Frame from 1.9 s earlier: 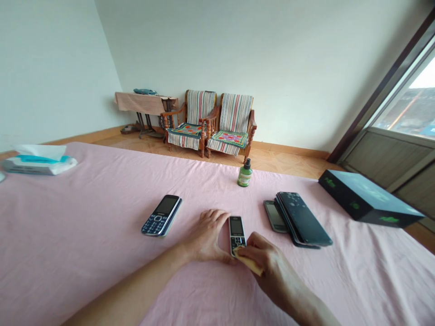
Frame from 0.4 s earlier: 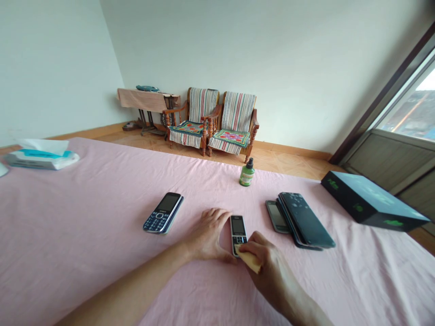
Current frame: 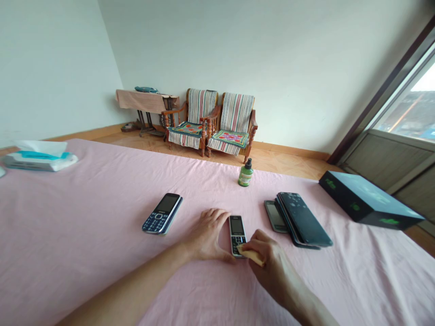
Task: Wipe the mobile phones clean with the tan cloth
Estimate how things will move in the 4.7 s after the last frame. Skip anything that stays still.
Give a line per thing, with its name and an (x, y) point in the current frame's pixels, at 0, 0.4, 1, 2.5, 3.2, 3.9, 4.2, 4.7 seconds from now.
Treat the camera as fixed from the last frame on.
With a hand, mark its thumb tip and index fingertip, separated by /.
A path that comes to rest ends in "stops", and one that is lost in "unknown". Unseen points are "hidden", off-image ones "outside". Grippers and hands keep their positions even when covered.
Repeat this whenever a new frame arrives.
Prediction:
tan cloth: (251, 255) (247, 258) (245, 258) (258, 259) (251, 258) (256, 254) (260, 257) (251, 259)
right hand: (249, 254)/(238, 259) (241, 252)/(234, 261) (244, 254)/(235, 263) (256, 255)/(245, 262) (248, 256)/(238, 266) (254, 253)/(242, 259) (259, 255)/(246, 258) (244, 252)/(238, 259)

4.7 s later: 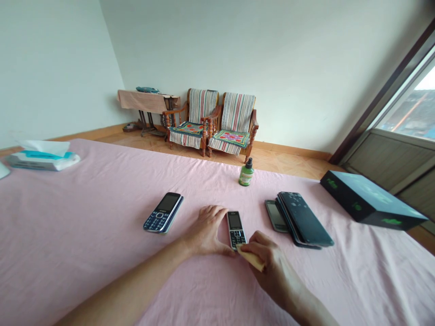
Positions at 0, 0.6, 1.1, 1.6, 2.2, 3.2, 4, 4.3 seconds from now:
tan cloth: (251, 258) (244, 259) (245, 246) (245, 249) (245, 248) (252, 256) (252, 244) (247, 242)
right hand: (245, 251)/(238, 258) (241, 252)/(233, 259) (243, 243)/(233, 246) (243, 245)/(234, 248) (246, 247)/(234, 244) (249, 248)/(240, 253) (250, 242)/(243, 244) (248, 238)/(238, 237)

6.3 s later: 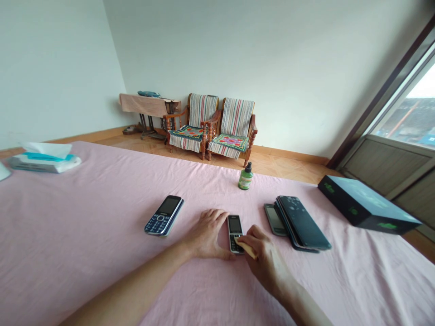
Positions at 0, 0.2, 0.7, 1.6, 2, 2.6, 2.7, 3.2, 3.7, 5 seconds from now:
tan cloth: (247, 248) (250, 249) (245, 252) (243, 250) (246, 252) (255, 246) (253, 247) (243, 258) (240, 255) (245, 261)
right hand: (245, 245)/(236, 250) (249, 246)/(238, 245) (242, 247)/(232, 249) (243, 246)/(231, 244) (244, 247)/(233, 250) (252, 246)/(241, 243) (251, 247)/(240, 243) (240, 251)/(233, 259) (237, 247)/(236, 260) (243, 256)/(236, 265)

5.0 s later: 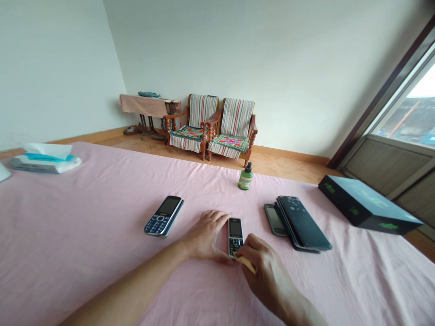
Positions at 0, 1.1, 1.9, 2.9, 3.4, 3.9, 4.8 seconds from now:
right hand: (243, 257)/(236, 266) (239, 253)/(234, 265) (240, 254)/(233, 263) (253, 260)/(248, 271) (252, 255)/(244, 264) (250, 251)/(243, 259) (245, 251)/(239, 260)

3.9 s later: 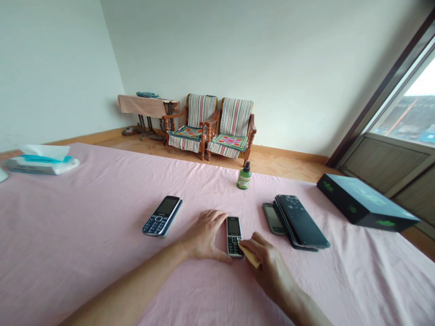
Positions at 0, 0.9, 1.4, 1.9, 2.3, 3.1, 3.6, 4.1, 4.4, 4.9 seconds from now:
silver and black keypad phone: (235, 236) (235, 236) (235, 236) (235, 235) (233, 234) (236, 236) (234, 232) (227, 230) (227, 231) (225, 235)
tan cloth: (250, 255) (247, 257) (248, 263) (244, 260) (237, 257) (256, 248) (257, 249) (257, 231) (247, 222) (243, 233)
left hand: (233, 263)/(233, 217) (234, 262)/(234, 218) (234, 262)/(234, 219) (233, 262)/(233, 219) (231, 259)/(234, 219) (234, 265)/(233, 215) (233, 252)/(240, 233) (223, 241)/(224, 249) (223, 244)/(223, 253) (224, 245)/(225, 252)
right hand: (248, 250)/(241, 259) (244, 251)/(237, 260) (245, 256)/(241, 269) (246, 257)/(241, 268) (240, 252)/(238, 266) (250, 247)/(242, 246) (245, 237)/(239, 238) (247, 222)/(244, 223) (243, 218)/(236, 221) (243, 229)/(232, 218)

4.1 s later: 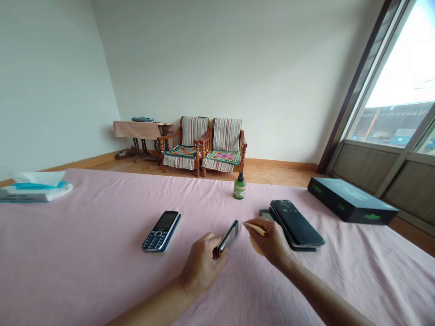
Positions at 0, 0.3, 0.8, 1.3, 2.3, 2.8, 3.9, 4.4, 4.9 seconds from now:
tan cloth: (256, 235) (246, 228) (243, 240) (235, 262) (245, 239) (248, 241) (248, 238) (229, 266) (250, 245)
left hand: (224, 249)/(226, 258) (225, 254)/(225, 262) (225, 254)/(227, 262) (226, 255)/(225, 262) (226, 254)/(226, 260) (226, 253)/(227, 259) (225, 252)/(233, 228) (224, 251)/(224, 254) (224, 249)/(223, 250)
right hand: (245, 227)/(243, 230) (242, 225)/(236, 229) (242, 236)/(231, 226) (231, 251)/(219, 245) (242, 229)/(241, 238) (245, 234)/(247, 239) (247, 227)/(239, 225) (228, 257)/(215, 244) (249, 232)/(245, 241)

